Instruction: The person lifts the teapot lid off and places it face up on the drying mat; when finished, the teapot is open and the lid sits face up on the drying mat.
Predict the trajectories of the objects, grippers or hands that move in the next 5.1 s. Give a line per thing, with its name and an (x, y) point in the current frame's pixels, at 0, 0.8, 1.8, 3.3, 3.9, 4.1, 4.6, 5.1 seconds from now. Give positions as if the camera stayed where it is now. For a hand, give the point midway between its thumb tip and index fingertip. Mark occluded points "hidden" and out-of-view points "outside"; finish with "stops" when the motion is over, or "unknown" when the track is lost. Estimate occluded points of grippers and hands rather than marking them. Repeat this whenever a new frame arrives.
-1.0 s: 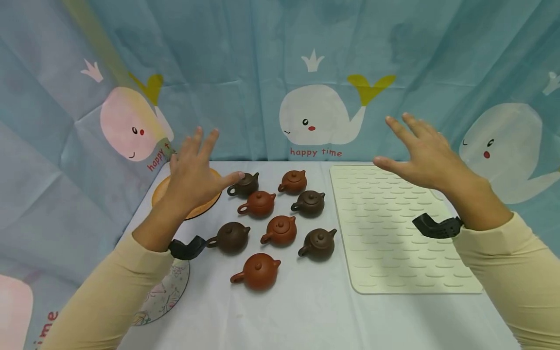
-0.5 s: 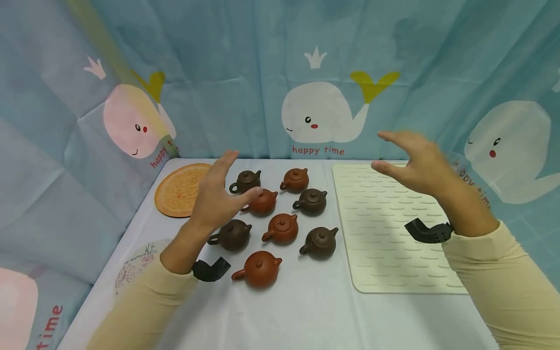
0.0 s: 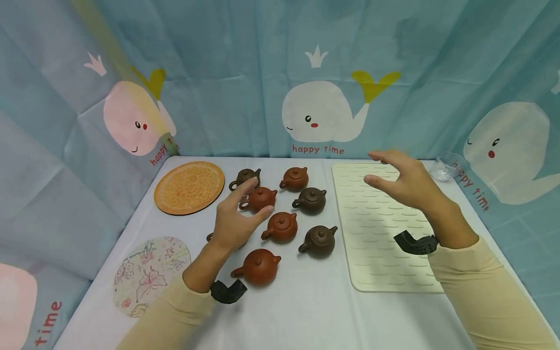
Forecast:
dark brown teapot lid: (321, 235) (321, 235) (321, 235) (318, 237) (318, 237) (319, 236) (321, 224) (326, 219)
left hand: (258, 194) (287, 216) (297, 241) (298, 249) stops
right hand: (364, 167) (344, 195) (325, 214) (315, 236) (315, 237) (316, 234) (320, 221) (326, 213)

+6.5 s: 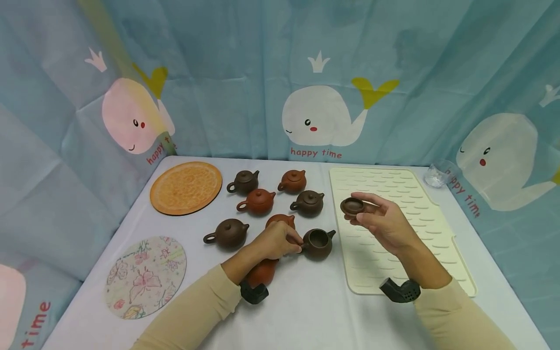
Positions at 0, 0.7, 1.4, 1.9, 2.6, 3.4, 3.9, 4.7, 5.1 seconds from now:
dark brown teapot lid: (352, 206) (394, 206) (425, 220) (435, 238) (438, 261) (434, 262) stops
left hand: (297, 250) (297, 250) (296, 249) (297, 249) (296, 250) (296, 250) (287, 243) (246, 235) (232, 244)
right hand: (350, 208) (391, 210) (425, 224) (432, 242) (432, 263) (432, 266) (439, 251) (414, 232) (398, 225)

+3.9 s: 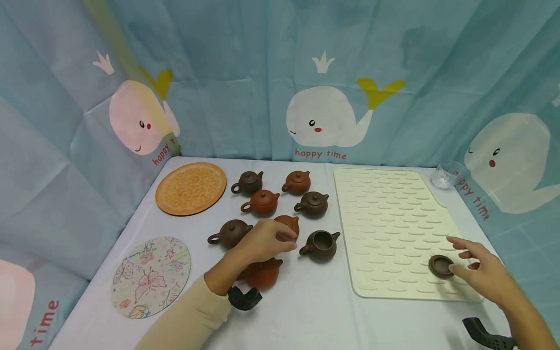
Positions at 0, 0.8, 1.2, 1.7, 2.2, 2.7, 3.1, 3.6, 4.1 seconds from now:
left hand: (291, 245) (249, 236) (235, 245) (231, 257) (234, 271) (235, 275) stops
right hand: (446, 254) (420, 234) (404, 228) (382, 224) (352, 223) (309, 226) (278, 241) (258, 260) (254, 268)

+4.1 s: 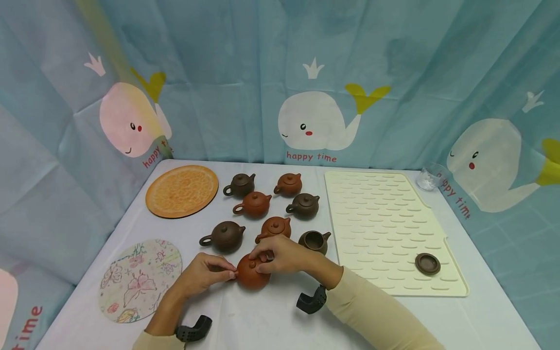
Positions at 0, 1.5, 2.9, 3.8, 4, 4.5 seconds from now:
red clay teapot lid: (253, 264) (261, 244) (327, 225) (380, 241) (384, 245) (383, 254)
right hand: (247, 268) (266, 245) (321, 225) (376, 242) (379, 245) (379, 255)

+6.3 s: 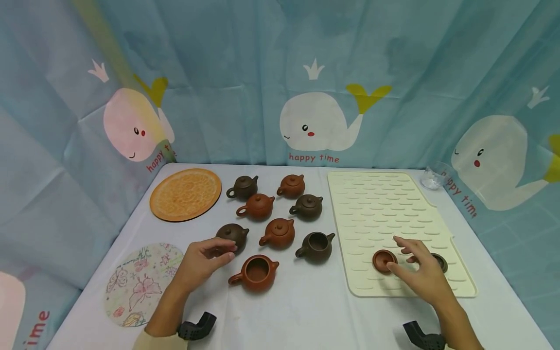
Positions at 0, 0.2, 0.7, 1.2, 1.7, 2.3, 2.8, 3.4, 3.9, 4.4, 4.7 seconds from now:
red clay teapot lid: (280, 227) (280, 227) (280, 227) (280, 227) (280, 227) (280, 227) (280, 227) (280, 227) (280, 226) (280, 218) (285, 209)
left hand: (227, 252) (229, 243) (242, 230) (252, 226) (259, 231) (262, 237) stops
right hand: (387, 253) (388, 246) (365, 227) (331, 214) (302, 213) (280, 219) (273, 223) (270, 228) (271, 227) (277, 216) (283, 207)

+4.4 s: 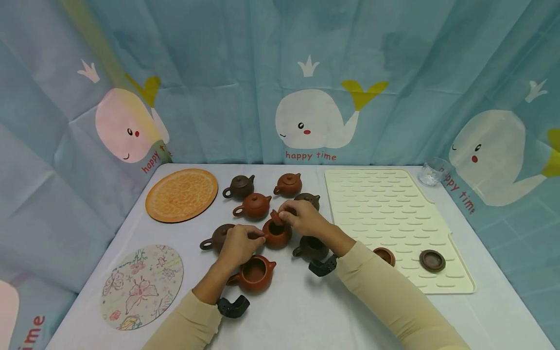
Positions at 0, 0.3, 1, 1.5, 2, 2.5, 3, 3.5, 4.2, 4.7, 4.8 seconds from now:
red clay teapot lid: (277, 218) (281, 208) (305, 200) (336, 190) (384, 189) (415, 205) (416, 225) (413, 235) stops
left hand: (259, 239) (259, 239) (259, 239) (259, 239) (259, 239) (260, 239) (259, 240) (259, 240) (259, 237) (250, 232) (248, 231)
right hand: (273, 216) (279, 207) (303, 191) (330, 189) (380, 192) (410, 209) (413, 226) (409, 238) (412, 235) stops

